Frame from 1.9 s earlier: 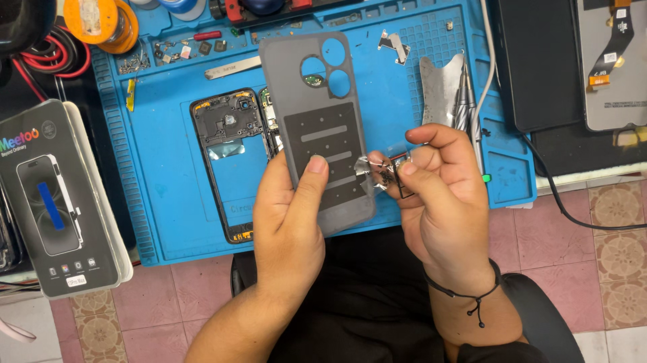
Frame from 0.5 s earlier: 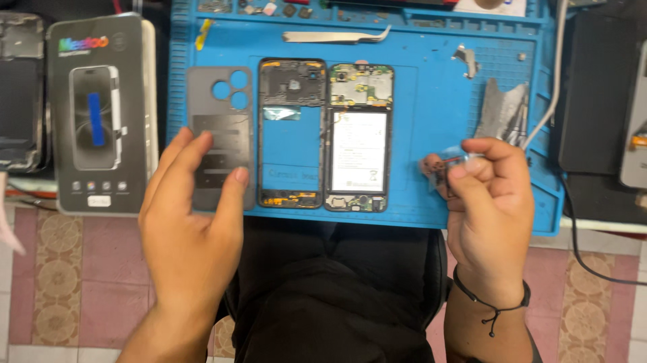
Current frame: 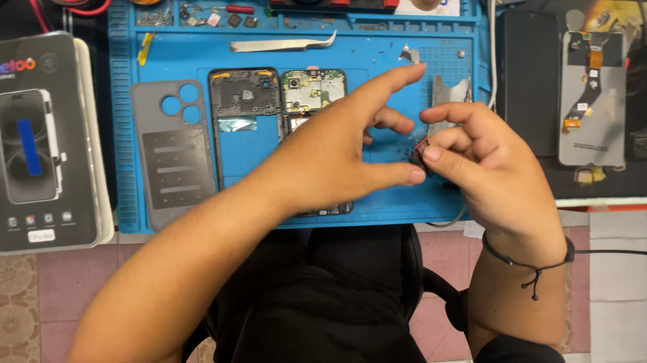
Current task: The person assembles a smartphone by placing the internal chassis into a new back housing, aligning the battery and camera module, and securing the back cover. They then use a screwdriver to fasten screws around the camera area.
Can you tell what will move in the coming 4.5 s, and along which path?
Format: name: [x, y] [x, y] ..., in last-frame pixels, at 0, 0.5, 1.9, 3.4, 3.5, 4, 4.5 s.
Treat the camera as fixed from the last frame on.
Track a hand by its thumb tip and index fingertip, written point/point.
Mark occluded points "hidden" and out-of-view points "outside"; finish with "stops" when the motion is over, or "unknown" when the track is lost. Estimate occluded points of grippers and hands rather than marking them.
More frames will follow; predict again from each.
small SIM card tray: [423, 153] [418, 134] [411, 125] [410, 125] [409, 126] [413, 123] [421, 119]
left hand: [421, 182]/[421, 68] [409, 153]/[434, 89] [394, 155]/[441, 66] [408, 146]/[440, 71] [403, 142]/[434, 75] [396, 141]/[437, 76] [385, 140]/[440, 82]
right hand: [430, 149]/[426, 115] [426, 136]/[424, 106] [419, 133]/[419, 101] [417, 132]/[417, 108] [416, 133]/[417, 110] [421, 130]/[422, 109] [428, 127]/[428, 104]

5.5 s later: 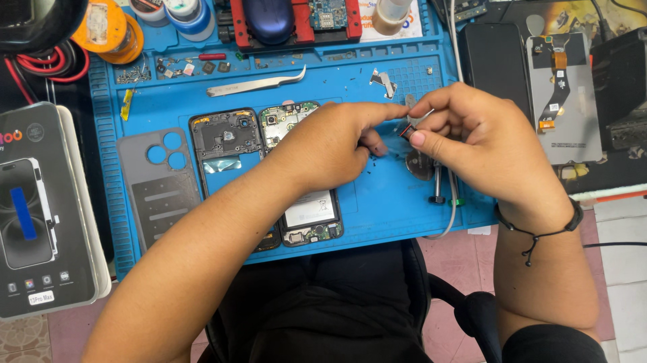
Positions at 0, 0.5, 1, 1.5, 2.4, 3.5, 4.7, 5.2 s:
small SIM card tray: [408, 132] [399, 136] [437, 126] [433, 137] [446, 172] [363, 309] [341, 318] [235, 336]
left hand: [364, 156]/[409, 108] [388, 165]/[418, 96] [383, 148]/[411, 98] [398, 153]/[416, 98] [421, 179]/[421, 110] [344, 311]/[342, 259] [361, 324]/[357, 275] [302, 306]/[308, 292]
right hand: [415, 140]/[413, 116] [407, 142]/[406, 121] [443, 133]/[450, 107] [437, 144]/[441, 120] [443, 178]/[449, 152] [386, 285]/[373, 275] [381, 307]/[376, 300] [319, 310]/[317, 300]

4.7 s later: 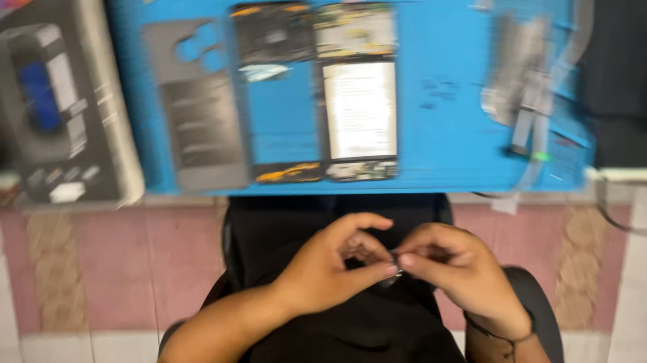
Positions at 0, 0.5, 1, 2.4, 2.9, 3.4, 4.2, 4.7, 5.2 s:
small SIM card tray: [397, 260] [278, 261] [553, 156] stops
dark phone housing frame: [277, 93] [277, 93] [277, 93] [277, 93] [277, 93] [277, 93] [273, 96] [286, 65] [294, 62]
left hand: [390, 273]/[391, 224] [326, 247]/[332, 235] [300, 221]/[301, 204] [283, 338]/[275, 319] unknown
right hand: [409, 260]/[403, 252] [343, 254]/[342, 243] [437, 211]/[440, 206] [584, 168]/[592, 176] [489, 182]/[504, 163] [313, 212]/[305, 193] [292, 189]/[285, 179] [306, 179]/[312, 169] [372, 157]/[396, 114]

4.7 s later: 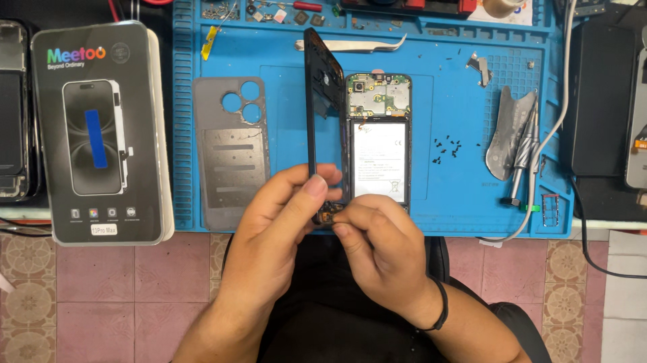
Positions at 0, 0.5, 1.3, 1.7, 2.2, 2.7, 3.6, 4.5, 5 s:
dark phone housing frame: [322, 123] [331, 122] [340, 134] [339, 139] [322, 136] [319, 163] [310, 166] [300, 165] [304, 165]
phone chassis with battery: [378, 147] [378, 148] [370, 145] [374, 146] [393, 138] [386, 148] [365, 166] stops
left hand: [311, 185]/[330, 172] [346, 184]/[339, 204] [344, 207]/[335, 219] [344, 216]/[343, 224] [306, 229]/[307, 171] [325, 273]/[310, 172] [309, 245]/[279, 162] [301, 243]/[288, 176] [309, 240]/[291, 175]
right hand: [332, 223]/[340, 215] [393, 206]/[415, 169] [390, 200]/[390, 156] [401, 191]/[394, 152] [429, 202]/[426, 155] [426, 210]/[420, 163] [387, 221]/[383, 176] stops

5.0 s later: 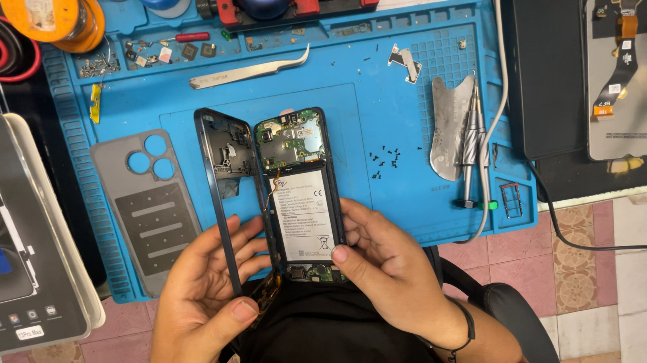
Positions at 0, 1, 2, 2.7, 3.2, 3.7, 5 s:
dark phone housing frame: [237, 210] [257, 204] [253, 207] [242, 212] [230, 219] [229, 221] [271, 218]
phone chassis with battery: [300, 197] [313, 195] [314, 194] [303, 196] [295, 198] [290, 199] [306, 210]
left hand: [255, 291]/[233, 216] [276, 295]/[248, 216] [267, 279]/[237, 207] [251, 274]/[227, 207] [232, 271]/[198, 199] [235, 275]/[198, 200] [309, 312]/[231, 204]
right hand: [338, 252]/[332, 200] [346, 242]/[341, 198] [349, 240]/[344, 198] [336, 245]/[336, 198] [324, 255]/[329, 202] [319, 261]/[322, 204] [338, 273]/[338, 216]

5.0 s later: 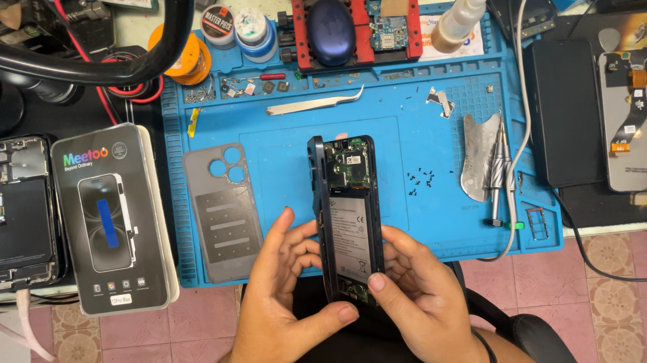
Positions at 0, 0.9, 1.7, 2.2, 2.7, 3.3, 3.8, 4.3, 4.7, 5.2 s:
dark phone housing frame: [321, 222] [316, 221] [342, 227] [342, 227] [323, 219] [329, 211] stops
phone chassis with battery: [350, 220] [357, 217] [385, 217] [386, 217] [362, 214] [359, 210] stops
left hand: [351, 308]/[288, 208] [343, 318]/[292, 209] [369, 336]/[310, 223] [375, 336]/[315, 224] [355, 304]/[301, 215] [357, 292]/[303, 214] [355, 298]/[301, 220] [360, 301]/[303, 220] stops
right hand: [376, 278]/[378, 227] [391, 276]/[393, 225] [410, 271]/[413, 223] [410, 271]/[413, 223] [397, 254]/[393, 214] [379, 245]/[386, 207] [360, 198]/[359, 163] [361, 192]/[358, 167] [356, 201]/[358, 166] [360, 200]/[360, 168]

